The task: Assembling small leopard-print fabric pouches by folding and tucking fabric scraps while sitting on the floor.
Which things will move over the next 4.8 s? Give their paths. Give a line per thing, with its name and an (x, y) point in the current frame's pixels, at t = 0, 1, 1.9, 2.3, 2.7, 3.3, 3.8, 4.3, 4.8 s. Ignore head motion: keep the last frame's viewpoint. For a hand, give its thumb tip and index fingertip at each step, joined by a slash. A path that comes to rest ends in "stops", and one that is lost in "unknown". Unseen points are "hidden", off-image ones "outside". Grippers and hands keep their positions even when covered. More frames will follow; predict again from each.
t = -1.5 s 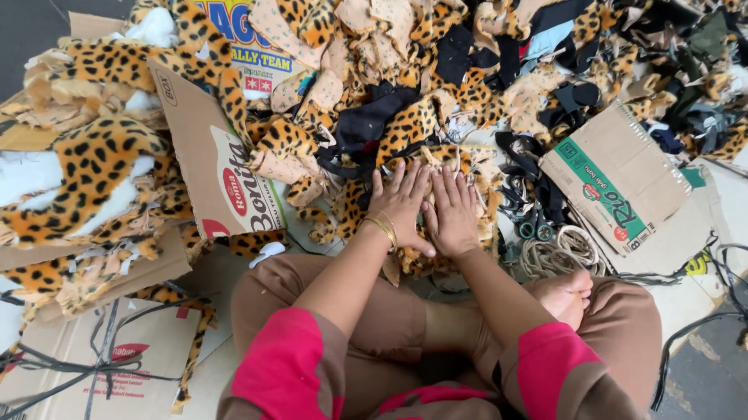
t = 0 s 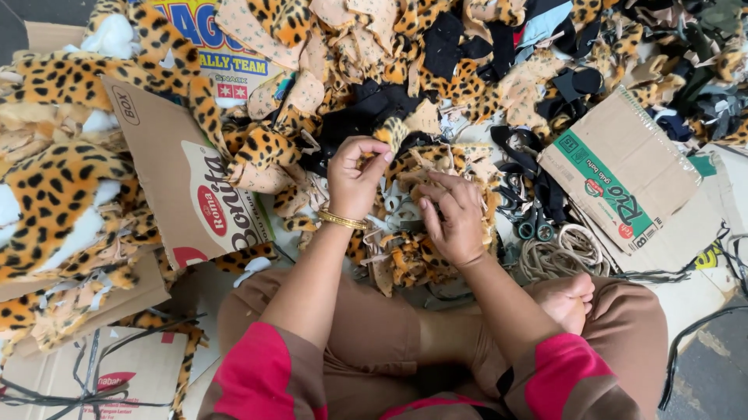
leopard-print fabric strip: (392, 135) (440, 175) (436, 164) (432, 173) (427, 169) stops
large leopard-print fabric piece: (267, 148) (267, 148) (267, 148) (267, 148) (267, 148) (267, 148) (267, 148) (322, 136) (383, 128)
left hand: (392, 154)/(389, 149) (395, 185)/(391, 174) (395, 172)/(393, 164) (403, 192)/(404, 187) (445, 222)/(433, 165) (425, 228)/(425, 182) (369, 196)/(344, 144) (330, 160)/(315, 147) (300, 124)/(351, 111)
right hand: (421, 200)/(419, 187) (486, 160)/(485, 144) (470, 162)/(481, 146) (470, 182)/(468, 170) (446, 182)/(448, 153) (430, 197)/(432, 169) (399, 195)/(397, 172) (364, 174)/(366, 162) (394, 126)/(390, 78)

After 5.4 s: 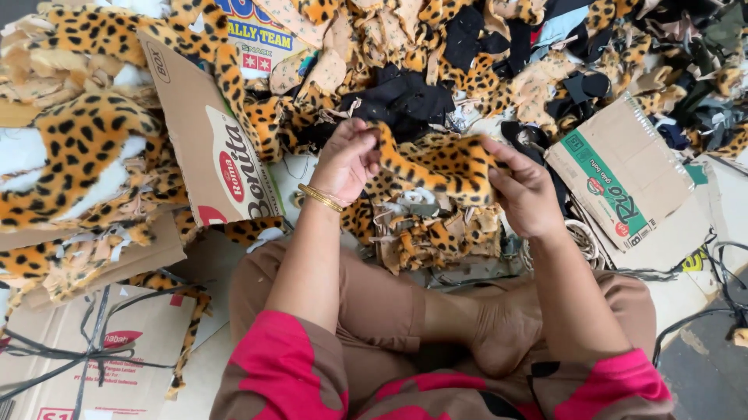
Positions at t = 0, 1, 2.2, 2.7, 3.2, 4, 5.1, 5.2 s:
large leopard-print fabric piece: (435, 167) (456, 216) (454, 214) (450, 222) (446, 217) (429, 227) stops
left hand: (374, 138)/(363, 127) (376, 178)/(400, 214) (412, 208)/(403, 190) (397, 221)/(388, 197) (389, 237)/(370, 209) (369, 195)/(359, 180) (382, 170)/(378, 153) (386, 167)/(382, 148)
right hand: (491, 170)/(488, 138) (499, 234)/(488, 165) (518, 215)/(519, 182) (508, 221)/(508, 198) (514, 224)/(510, 199) (459, 227)/(463, 210) (449, 209)/(456, 191) (415, 201)/(431, 176)

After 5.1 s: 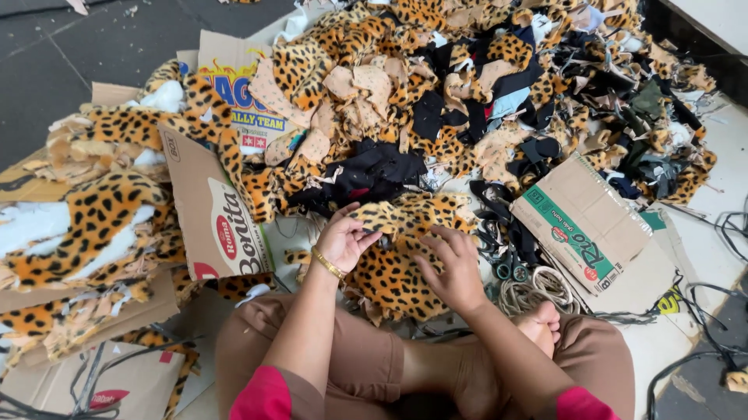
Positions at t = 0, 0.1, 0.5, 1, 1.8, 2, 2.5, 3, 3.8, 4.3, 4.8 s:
small leopard-print fabric scrap: (376, 217) (377, 215) (373, 211) (379, 237) (374, 234) (371, 232) (378, 233) stops
left hand: (361, 224)/(357, 209) (363, 220)/(360, 204) (368, 229)/(365, 224) (377, 260)/(376, 257) (374, 235)/(371, 225) (374, 242)/(367, 230) (403, 272)/(397, 221) (402, 264)/(383, 230) (399, 261)/(398, 220) (373, 205)/(353, 190) (326, 184)/(329, 177)
right hand: (416, 254)/(421, 238) (387, 248)/(399, 226) (396, 200)/(381, 194) (407, 221)/(385, 219) (387, 226)/(380, 216) (390, 228)/(385, 220) (402, 245)/(409, 216) (402, 245)/(407, 218) (405, 245)/(405, 219) (391, 199)/(400, 180) (364, 191)/(354, 168)

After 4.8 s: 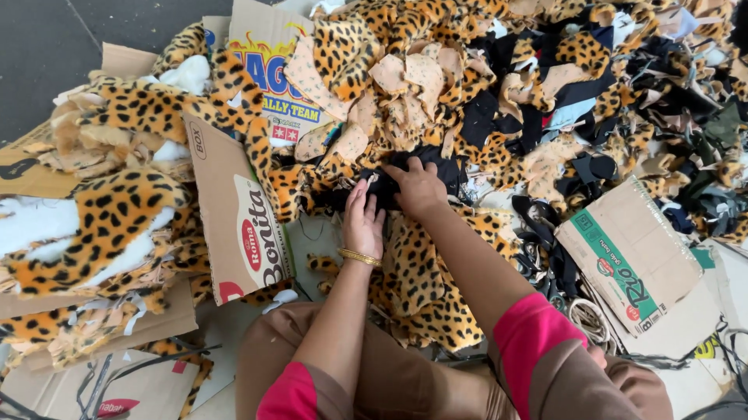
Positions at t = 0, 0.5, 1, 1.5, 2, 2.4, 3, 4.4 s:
bunch of black and maroon fabric: (418, 177) (497, 108) (514, 114) stops
oblong leopard-print fabric scrap: hidden hidden hidden (420, 158) (417, 202) (438, 221) (457, 244) (461, 238)
left hand: (362, 190)/(362, 179) (392, 215)/(373, 191) (403, 227)/(382, 201) (387, 197)/(380, 192) (390, 205)/(382, 186) (409, 231)/(411, 196) (434, 263)/(429, 249) (470, 307)/(448, 255)
right hand: (397, 195)/(388, 168) (559, 96)/(539, 79) (430, 180)/(430, 183) (430, 152)/(439, 145) (446, 186)/(437, 170) (475, 208)/(461, 192) (477, 272)/(471, 258) (493, 229)/(493, 228)

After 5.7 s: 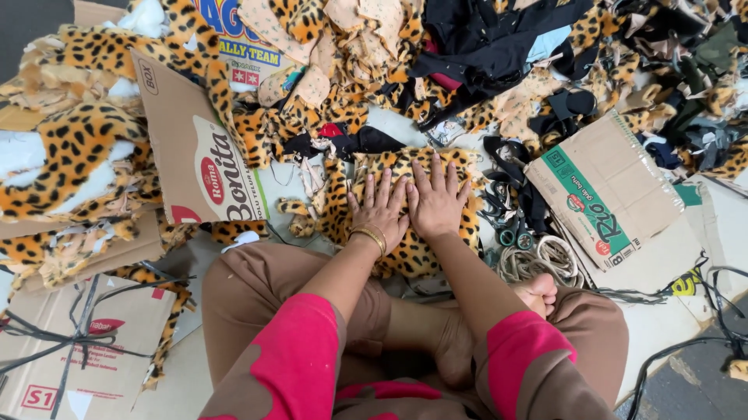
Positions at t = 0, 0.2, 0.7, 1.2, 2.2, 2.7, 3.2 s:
cardboard piece with green Rio stripe: (604, 190) (604, 190) (604, 190) (604, 190) (589, 171) (516, 153) (419, 213)
left hand: (405, 216)/(404, 178) (409, 217)/(403, 179) (420, 255)/(411, 179) (408, 252)/(410, 182) (550, 237)/(539, 184) (422, 130)/(507, 143) (375, 212)/(385, 206)
right hand: (410, 183)/(415, 161) (407, 184)/(415, 161) (413, 255)/(415, 177) (415, 254)/(417, 180) (558, 221)/(577, 188) (548, 225)/(538, 198) (485, 219)/(505, 189)

